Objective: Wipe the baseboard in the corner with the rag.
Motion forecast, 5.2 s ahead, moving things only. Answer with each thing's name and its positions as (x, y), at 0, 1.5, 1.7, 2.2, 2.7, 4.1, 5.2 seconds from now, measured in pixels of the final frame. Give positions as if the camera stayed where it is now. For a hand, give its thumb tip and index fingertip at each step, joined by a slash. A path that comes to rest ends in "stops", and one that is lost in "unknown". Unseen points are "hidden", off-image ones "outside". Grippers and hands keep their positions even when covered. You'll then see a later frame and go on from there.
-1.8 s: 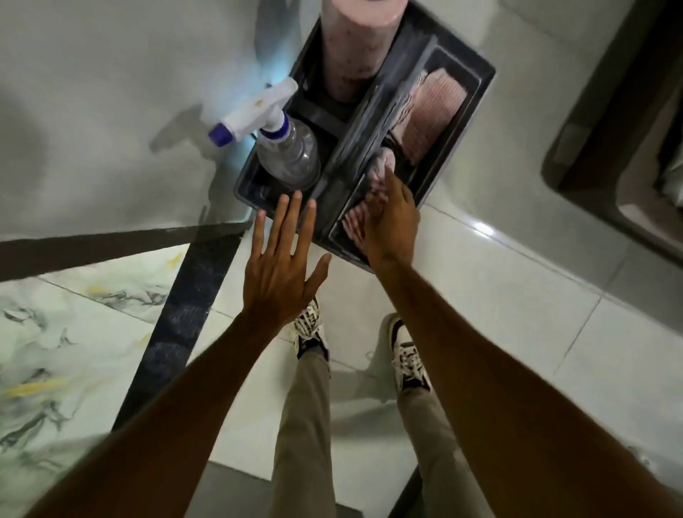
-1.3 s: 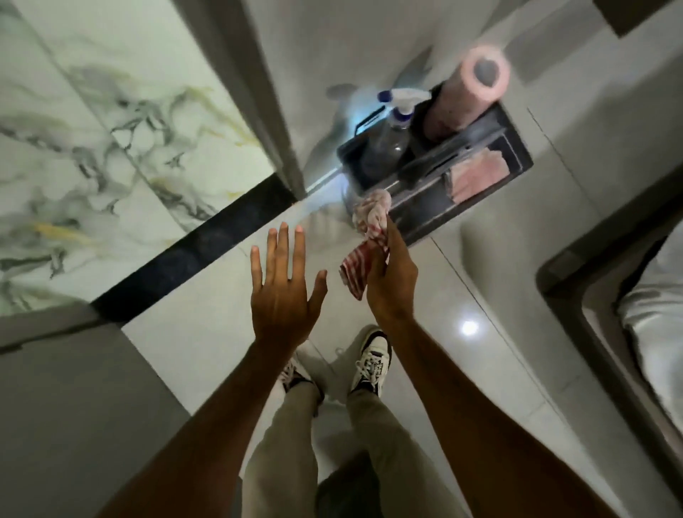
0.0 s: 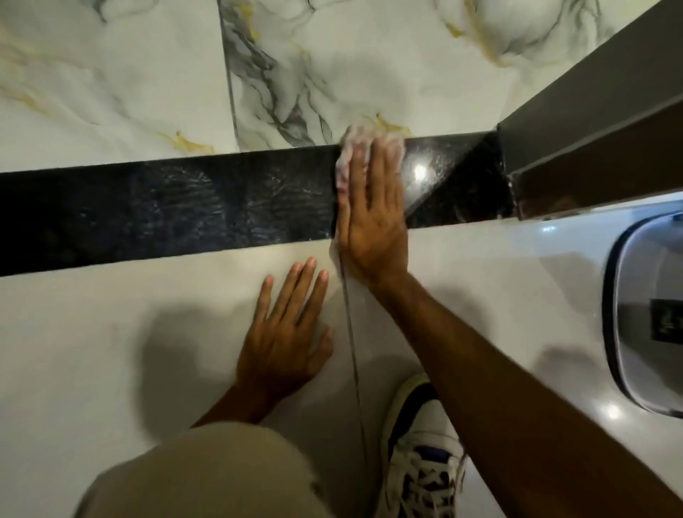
red and white striped rag: (369, 162) (357, 192) (464, 207) (416, 209) (354, 220) (152, 226) (111, 252)
left hand: (326, 323)/(317, 273) (323, 314)/(310, 266) (325, 314)/(309, 266) (308, 320)/(293, 274) (253, 336)/(240, 290) (160, 356)/(131, 317) (110, 358)/(58, 333)
right hand: (349, 191)/(369, 151) (348, 222)/(358, 179) (439, 227)/(469, 196) (396, 237)/(425, 200) (339, 246)/(353, 204) (175, 264)/(147, 219) (134, 288)/(110, 244)

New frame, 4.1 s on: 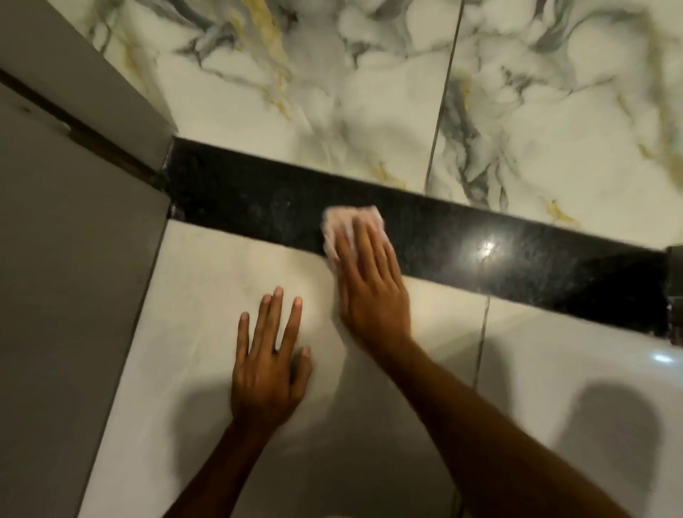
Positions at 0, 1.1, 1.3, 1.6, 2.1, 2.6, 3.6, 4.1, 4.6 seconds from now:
red and white striped rag: (353, 234) (312, 242) (323, 190) (270, 219) (231, 235) (295, 239) (605, 284) (644, 285) outside
left hand: (304, 342)/(292, 300) (264, 328)/(234, 290) (270, 327)/(240, 288) (263, 328)/(230, 293) (254, 325)/(213, 295) (262, 327)/(227, 295) (446, 355)/(442, 303) (447, 352)/(444, 300) outside/(562, 396)
right hand: (349, 270)/(348, 226) (309, 277)/(309, 236) (300, 211)/(319, 172) (275, 256)/(266, 214) (244, 263)/(222, 228) (299, 272)/(289, 232) (573, 296)/(611, 272) (612, 289)/(647, 272) outside

